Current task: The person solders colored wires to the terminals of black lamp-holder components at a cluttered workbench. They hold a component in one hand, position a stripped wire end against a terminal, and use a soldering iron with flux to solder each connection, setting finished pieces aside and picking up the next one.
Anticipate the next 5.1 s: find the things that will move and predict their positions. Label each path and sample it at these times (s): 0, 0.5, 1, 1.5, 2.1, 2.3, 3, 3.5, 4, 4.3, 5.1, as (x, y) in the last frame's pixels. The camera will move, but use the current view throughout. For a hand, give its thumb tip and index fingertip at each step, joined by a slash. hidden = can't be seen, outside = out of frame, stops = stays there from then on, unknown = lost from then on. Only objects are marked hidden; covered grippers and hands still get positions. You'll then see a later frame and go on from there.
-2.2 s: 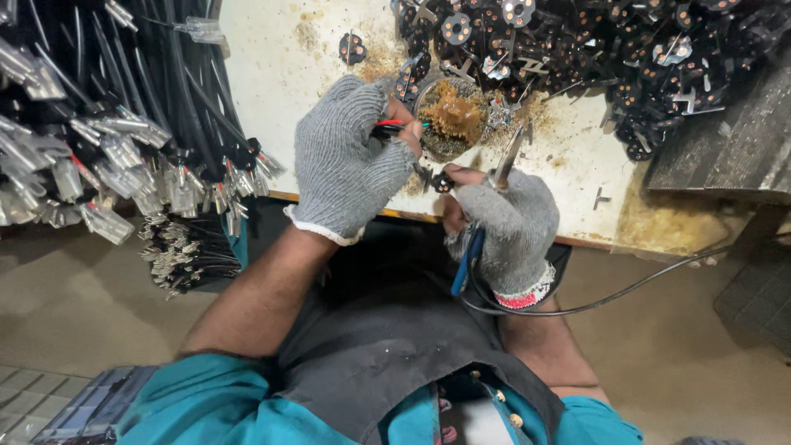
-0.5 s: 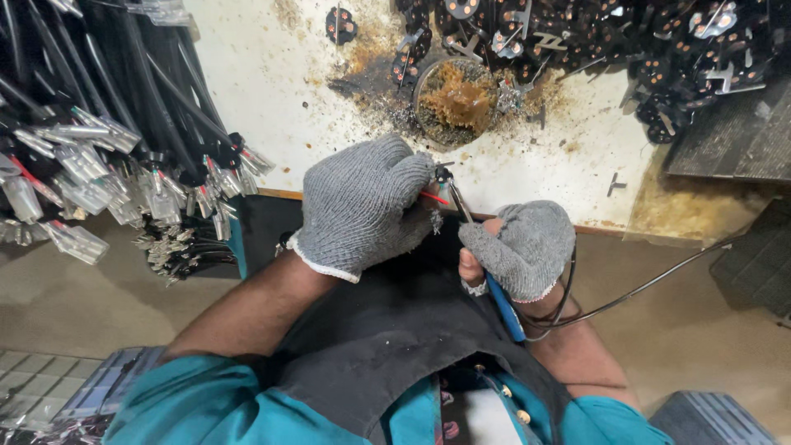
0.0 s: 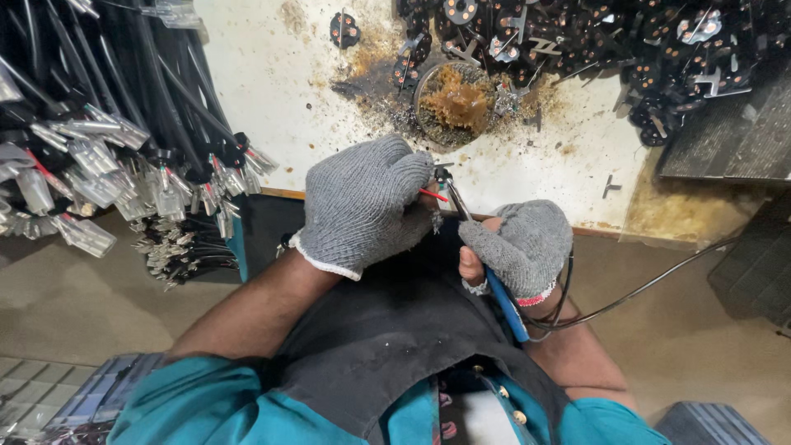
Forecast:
blue-handled soldering iron: (483, 257) (495, 260) (479, 259) (511, 253) (517, 198) (513, 195) (511, 222) (509, 232) (521, 261) (521, 257) (571, 240)
black cable with colored wires: (423, 192) (421, 190) (423, 191) (421, 189) (425, 188) (424, 190) (422, 190) (427, 190) (422, 219) (407, 228) (395, 194)
black round lamp-holder component: (441, 173) (441, 173) (441, 173) (441, 173) (443, 174) (442, 174) (443, 173) (445, 171) (452, 207) (443, 187) (401, 125)
left hand: (426, 205)/(418, 185) (429, 210)/(419, 183) (427, 205)/(418, 184) (427, 198)/(421, 182) (430, 199)/(424, 177) (427, 202)/(424, 179) (430, 204)/(420, 180) (435, 200)/(427, 174) (429, 235)/(425, 217) (430, 244)/(427, 220) (435, 198)/(413, 195)
right hand: (457, 247)/(458, 234) (464, 246)/(470, 229) (456, 237)/(469, 260) (474, 262)/(485, 226) (469, 197)/(499, 175) (464, 189)/(484, 172) (447, 193)/(453, 197) (443, 203)/(449, 198) (455, 236)/(495, 231) (452, 228)/(461, 232) (487, 206)/(500, 202)

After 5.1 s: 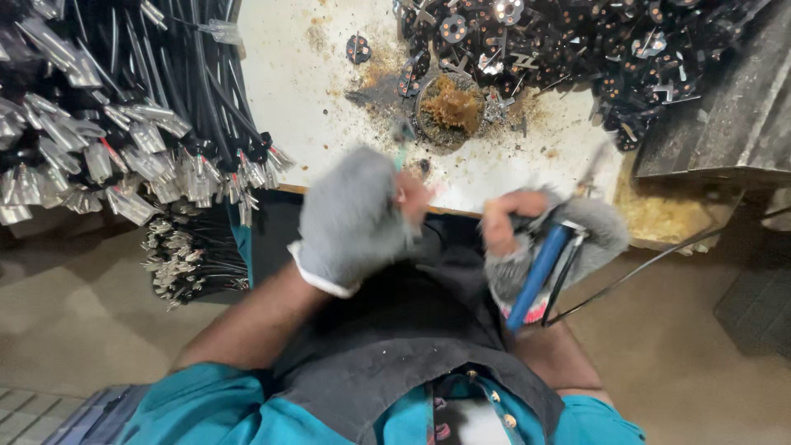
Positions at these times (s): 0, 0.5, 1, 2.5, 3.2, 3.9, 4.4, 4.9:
blue-handled soldering iron: (560, 235) (541, 209) (534, 208) (477, 219) (483, 214) (480, 214) (488, 259) (482, 269)
black cable with colored wires: (398, 192) (386, 122) (387, 125) (403, 203) (407, 198) (410, 196) (414, 194) (423, 190)
black round lamp-holder component: (404, 131) (393, 68) (397, 69) (431, 194) (432, 189) stops
left hand: (434, 196)/(414, 193) (417, 130)/(399, 126) (422, 131)/(402, 126) (413, 224)/(405, 207) (418, 206)/(412, 194) (425, 201)/(416, 187) (426, 192)/(419, 185) (428, 200)/(421, 184)
right hand: (481, 206)/(494, 203) (484, 175)/(494, 172) (479, 175)/(487, 172) (437, 207)/(437, 184) (432, 209)/(442, 182) (433, 206)/(444, 182) (453, 263)/(467, 226) (461, 254)/(460, 236)

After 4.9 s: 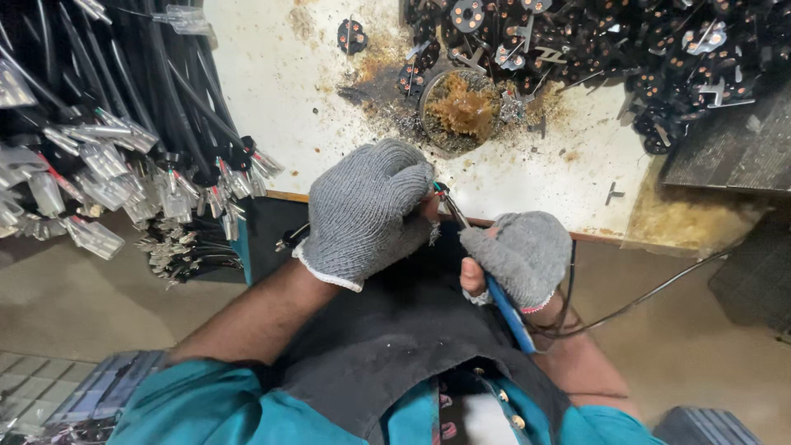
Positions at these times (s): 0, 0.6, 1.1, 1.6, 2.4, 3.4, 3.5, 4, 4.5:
blue-handled soldering iron: (487, 272) (493, 271) (500, 274) (490, 275) (604, 216) (605, 215) (604, 205) (511, 184) (476, 220)
black round lamp-holder component: hidden hidden hidden hidden hidden (505, 173) (505, 173) (474, 165) (468, 170)
right hand: (465, 255)/(465, 237) (463, 257)/(466, 236) (471, 254)/(471, 238) (462, 256)/(463, 244) (560, 223)/(586, 167) (535, 177)/(570, 169) (526, 176)/(591, 164) (470, 165)/(485, 156) (457, 196)/(444, 192)

